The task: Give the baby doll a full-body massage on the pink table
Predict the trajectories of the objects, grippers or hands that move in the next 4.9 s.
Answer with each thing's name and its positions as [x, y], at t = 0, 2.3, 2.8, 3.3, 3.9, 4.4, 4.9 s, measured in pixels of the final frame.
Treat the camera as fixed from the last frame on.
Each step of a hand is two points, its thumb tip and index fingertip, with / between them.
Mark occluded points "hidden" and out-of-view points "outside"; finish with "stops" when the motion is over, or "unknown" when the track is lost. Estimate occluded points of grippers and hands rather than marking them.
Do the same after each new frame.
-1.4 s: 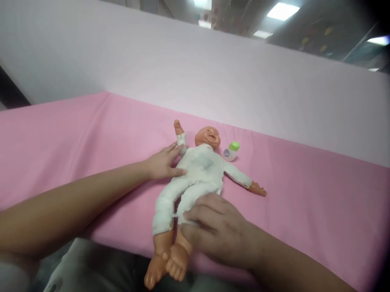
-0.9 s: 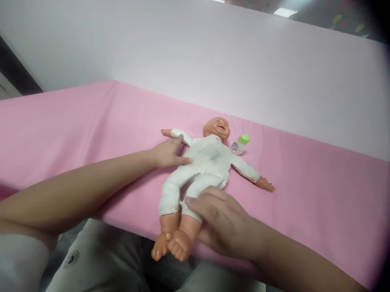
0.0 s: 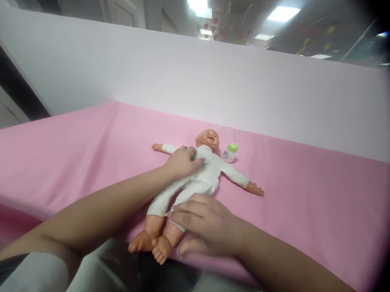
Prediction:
baby doll in white suit: [200, 174] [190, 170] [198, 168] [200, 166] [200, 159] stops
right hand: [176, 250]/[170, 220] [217, 170]/[222, 171] [224, 165]/[225, 168] [220, 168]/[221, 166] [200, 181]/[207, 159] [197, 182]/[206, 157] [200, 184]/[209, 155]

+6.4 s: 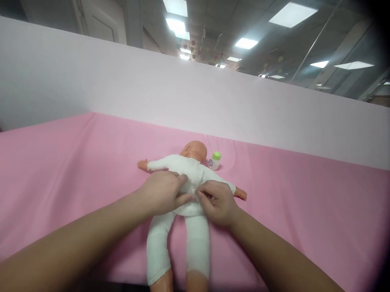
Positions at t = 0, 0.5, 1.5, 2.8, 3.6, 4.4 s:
left hand: [193, 196]/[183, 187] [185, 197]/[189, 192] [181, 200]/[185, 200] [180, 194]/[192, 179] [178, 196]/[190, 173] [180, 200]/[189, 172]
right hand: [201, 195]/[201, 202] [200, 190]/[194, 187] [192, 200]/[193, 204] [190, 195]/[189, 178] [189, 196]/[191, 172] [188, 198]/[192, 171]

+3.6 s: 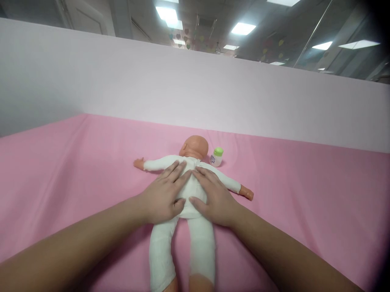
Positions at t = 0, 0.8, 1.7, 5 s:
left hand: [180, 198]/[191, 172] [182, 202]/[190, 172] [178, 173]/[168, 185] unknown
right hand: [192, 198]/[192, 172] [190, 201]/[193, 170] [198, 183]/[200, 168] unknown

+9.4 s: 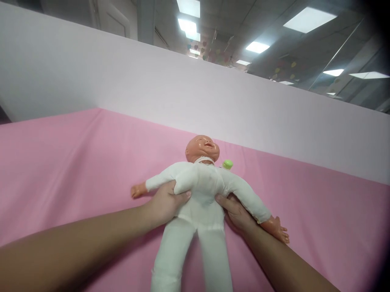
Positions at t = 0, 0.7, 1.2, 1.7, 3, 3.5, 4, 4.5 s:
baby doll in white suit: [200, 200] [197, 195] [192, 195] stops
left hand: [193, 192]/[194, 188] [191, 186]/[181, 190] [190, 164]/[185, 161] [197, 149]/[193, 143] [198, 153]/[194, 144] [192, 150]/[191, 143] unknown
right hand: [217, 194]/[213, 177] [212, 190]/[218, 202] [212, 172]/[212, 170] [202, 150]/[203, 146] stops

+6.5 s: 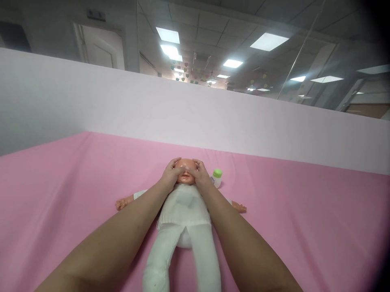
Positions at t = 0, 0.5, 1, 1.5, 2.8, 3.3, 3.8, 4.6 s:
left hand: [186, 166]/[181, 158] [182, 164]/[181, 159] [184, 164]/[181, 159] [180, 171]/[178, 164] [179, 171]/[179, 169] [184, 175]/[181, 171] [183, 176]/[180, 175] [180, 173]/[180, 173]
right hand: [188, 167]/[193, 160] [193, 166]/[194, 161] [190, 164]/[193, 161] [195, 171]/[192, 170] [195, 172]/[193, 168] [188, 176]/[193, 172] [190, 176]/[194, 172] [193, 174]/[194, 170]

